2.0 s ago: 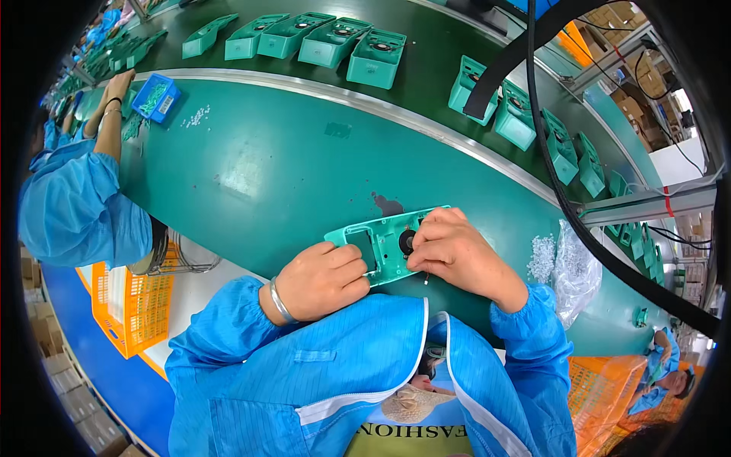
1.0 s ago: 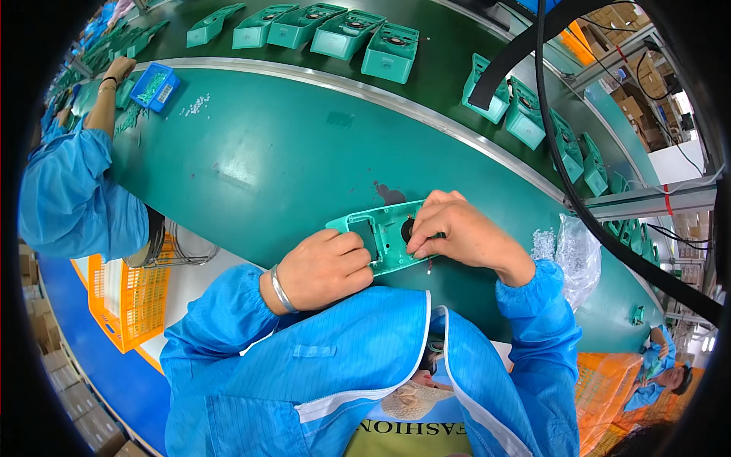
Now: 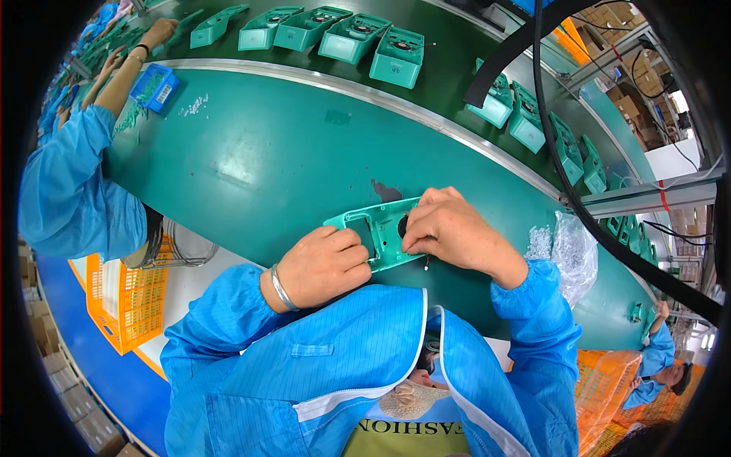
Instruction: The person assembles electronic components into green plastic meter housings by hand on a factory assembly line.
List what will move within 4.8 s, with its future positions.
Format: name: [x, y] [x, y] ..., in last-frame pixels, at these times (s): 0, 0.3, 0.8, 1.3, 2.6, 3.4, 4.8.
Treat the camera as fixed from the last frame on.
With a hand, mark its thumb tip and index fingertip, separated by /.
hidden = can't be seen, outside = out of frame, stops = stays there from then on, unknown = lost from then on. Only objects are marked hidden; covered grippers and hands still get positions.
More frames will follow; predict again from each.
green plastic meter housing: [380, 234] [393, 187] [449, 80] [473, 87] stops
green plastic meter housing: [397, 56] [397, 56] [397, 56] [434, 52] [376, 179] [374, 228] [361, 227]
left hand: [354, 280]/[356, 275] [363, 243]/[359, 236] [462, 132]/[449, 123] [430, 83]/[426, 70] [348, 238]/[343, 231] [343, 284]/[346, 275] [324, 282]/[330, 278]
right hand: [410, 256]/[408, 253] [438, 239]/[435, 231] [460, 262]/[462, 253] [500, 271]/[503, 266] [531, 222]/[533, 221] [464, 210]/[467, 205] [380, 219]/[377, 200]

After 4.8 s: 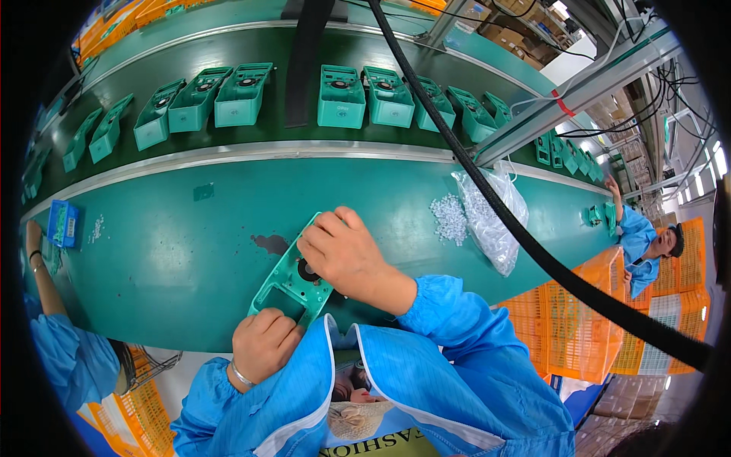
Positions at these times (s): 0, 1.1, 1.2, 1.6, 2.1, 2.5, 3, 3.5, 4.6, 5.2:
green plastic meter housing: [299, 278] [300, 272] [300, 273] [300, 276] [287, 281] [281, 282] [278, 284] [279, 285] [223, 232] [262, 131]
green plastic meter housing: [243, 94] [243, 94] [243, 94] [243, 94] [243, 94] [243, 94] [243, 94] [243, 94] [271, 92] [338, 161]
left hand: [294, 336]/[297, 331] [288, 340]/[291, 330] [287, 342]/[290, 330] [289, 336]/[287, 331] [284, 333]/[277, 330] [283, 333]/[274, 332] [285, 332]/[276, 330] [286, 329]/[277, 329] [248, 289]/[235, 288] [290, 175]/[274, 168]
right hand: [315, 257]/[304, 243] [448, 192]/[449, 191] [448, 193]/[449, 191] [409, 209]/[409, 206] [330, 296]/[325, 291] [327, 293]/[324, 286] [323, 287]/[326, 287] [322, 287]/[323, 284] [295, 130]/[291, 98] [371, 229]/[368, 196]

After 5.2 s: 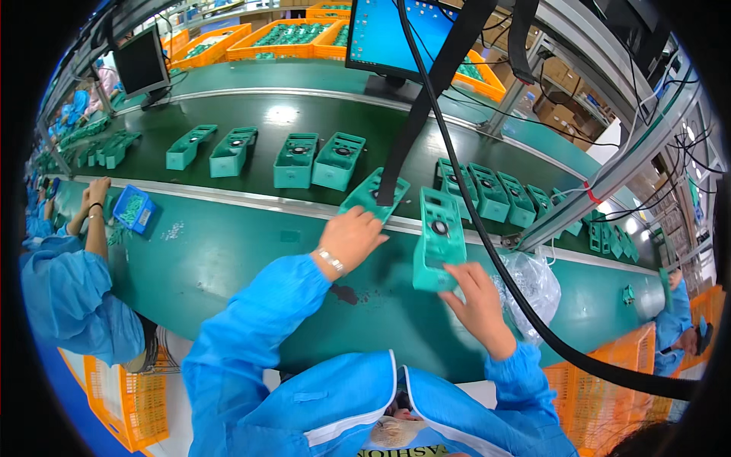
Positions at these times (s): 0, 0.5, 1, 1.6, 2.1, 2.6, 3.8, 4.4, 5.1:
green plastic meter housing: [372, 200] [397, 166] [418, 176] stops
green plastic meter housing: [440, 238] [400, 291] [385, 292] [374, 296] [346, 297] [354, 288] [362, 289] stops
green plastic meter housing: [339, 160] [339, 160] [344, 157] [305, 218] [274, 273] [300, 235] [362, 169] stops
green plastic meter housing: [296, 160] [296, 160] [298, 159] [263, 211] [244, 254] [244, 256] [287, 163] [316, 155] [330, 158]
left hand: [380, 241]/[370, 232] [411, 180]/[400, 168] [346, 188]/[327, 174] [300, 268]/[284, 246] [288, 325]/[272, 303] [322, 291]/[318, 274] [295, 186]/[284, 184] [345, 188]/[334, 175] [355, 347]/[358, 323]
right hand: [442, 295]/[446, 268] [415, 345]/[410, 319] [404, 350]/[397, 321] [398, 349]/[388, 323] [389, 348]/[374, 322] [396, 346]/[385, 318] [385, 346]/[375, 320] [378, 346]/[366, 318] [472, 277]/[475, 274]

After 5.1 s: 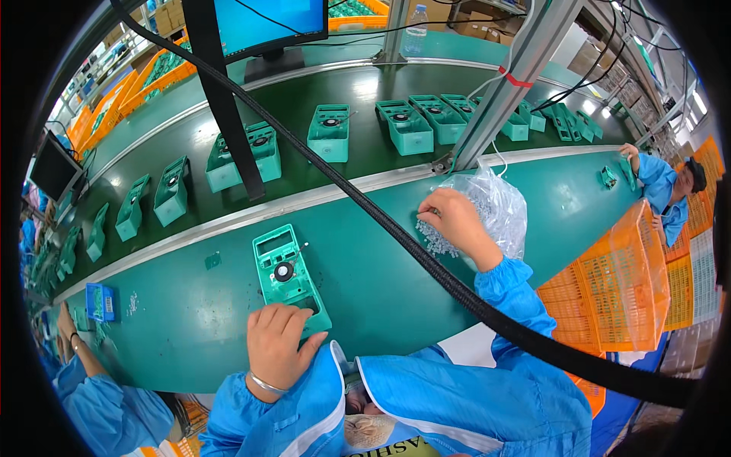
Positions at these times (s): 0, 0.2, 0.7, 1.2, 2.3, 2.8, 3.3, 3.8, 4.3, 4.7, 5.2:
green plastic meter housing: [289, 280] [286, 282] [282, 283] [275, 284] [277, 308] [275, 309] [273, 308] [276, 308] [276, 307] [276, 306] [263, 304]
left hand: [320, 338]/[310, 315] [319, 338]/[306, 315] [320, 337]/[306, 316] [323, 326]/[305, 323] [299, 362]/[293, 362] [297, 361]/[290, 360] [296, 360]/[289, 359] [296, 359]/[289, 359] [297, 359]/[289, 359] [298, 359]/[290, 358] [286, 352]/[277, 355]
right hand: [422, 216]/[424, 212] [416, 214]/[419, 211] [418, 219]/[419, 217] [409, 223]/[408, 221] [306, 305]/[304, 303] [305, 309]/[304, 307] [304, 311]/[301, 308] [306, 310]/[304, 306] [306, 306]/[303, 304] [306, 311]/[300, 306] [265, 268]/[256, 262]

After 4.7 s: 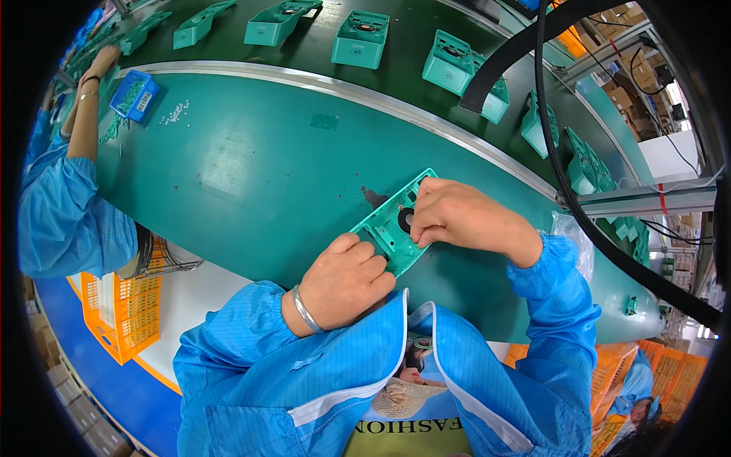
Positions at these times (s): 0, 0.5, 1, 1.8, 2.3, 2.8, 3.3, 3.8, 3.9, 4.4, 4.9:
green plastic meter housing: [400, 225] [385, 215] [296, 96] [401, 47] stops
green plastic meter housing: [361, 39] [361, 39] [390, 38] [422, 194] [417, 187] [410, 186] [401, 196] [386, 210] [385, 208] [382, 210] [383, 204]
left hand: [379, 289]/[376, 286] [367, 275]/[362, 275] [312, 142]/[299, 143] [412, 120]/[411, 105] [388, 244]/[386, 233] [375, 245]/[371, 238] [368, 257]/[359, 255] [371, 274]/[361, 272] [371, 274]/[361, 271] [368, 275]/[359, 272] [354, 267]/[342, 267]
right hand: [421, 248]/[419, 240] [411, 179]/[405, 166] [392, 87]/[396, 57] [390, 266]/[394, 231] [534, 229]/[537, 225] [531, 224]/[531, 222] [517, 214]/[520, 211] [404, 180]/[409, 175] [401, 180]/[406, 174] [396, 188]/[396, 180] [473, 190]/[474, 180]

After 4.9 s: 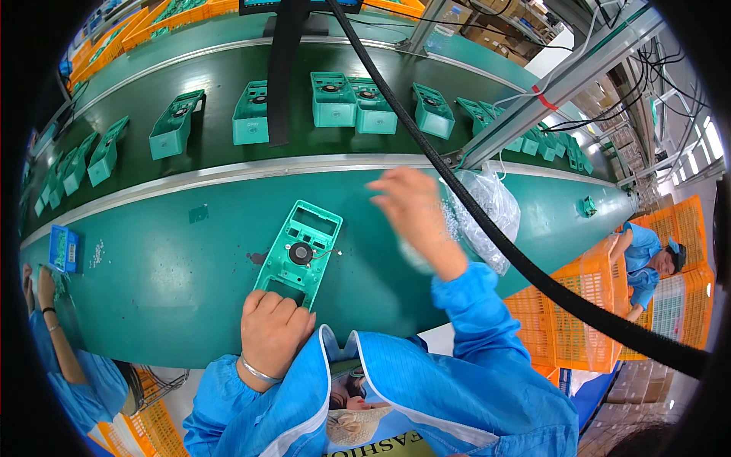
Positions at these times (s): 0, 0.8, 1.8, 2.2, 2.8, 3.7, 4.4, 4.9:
green plastic meter housing: [298, 258] [294, 259] [281, 265] [280, 265] [277, 265] [243, 268] [183, 136] [217, 120]
green plastic meter housing: [176, 123] [176, 123] [176, 123] [176, 123] [176, 123] [176, 123] [220, 213] [256, 249]
left hand: [309, 319]/[298, 324] [303, 322]/[293, 326] [293, 325]/[283, 326] [292, 323]/[282, 326] [292, 323]/[284, 323] [265, 321]/[254, 327] [200, 150]/[191, 157] [243, 167]/[236, 151]
right hand: [379, 202]/[374, 193] [437, 203]/[438, 201] [318, 272]/[316, 267] [317, 272]/[313, 268] [317, 270]/[311, 268] [242, 186]/[234, 167] [284, 262]/[260, 236] [286, 316]/[263, 292]

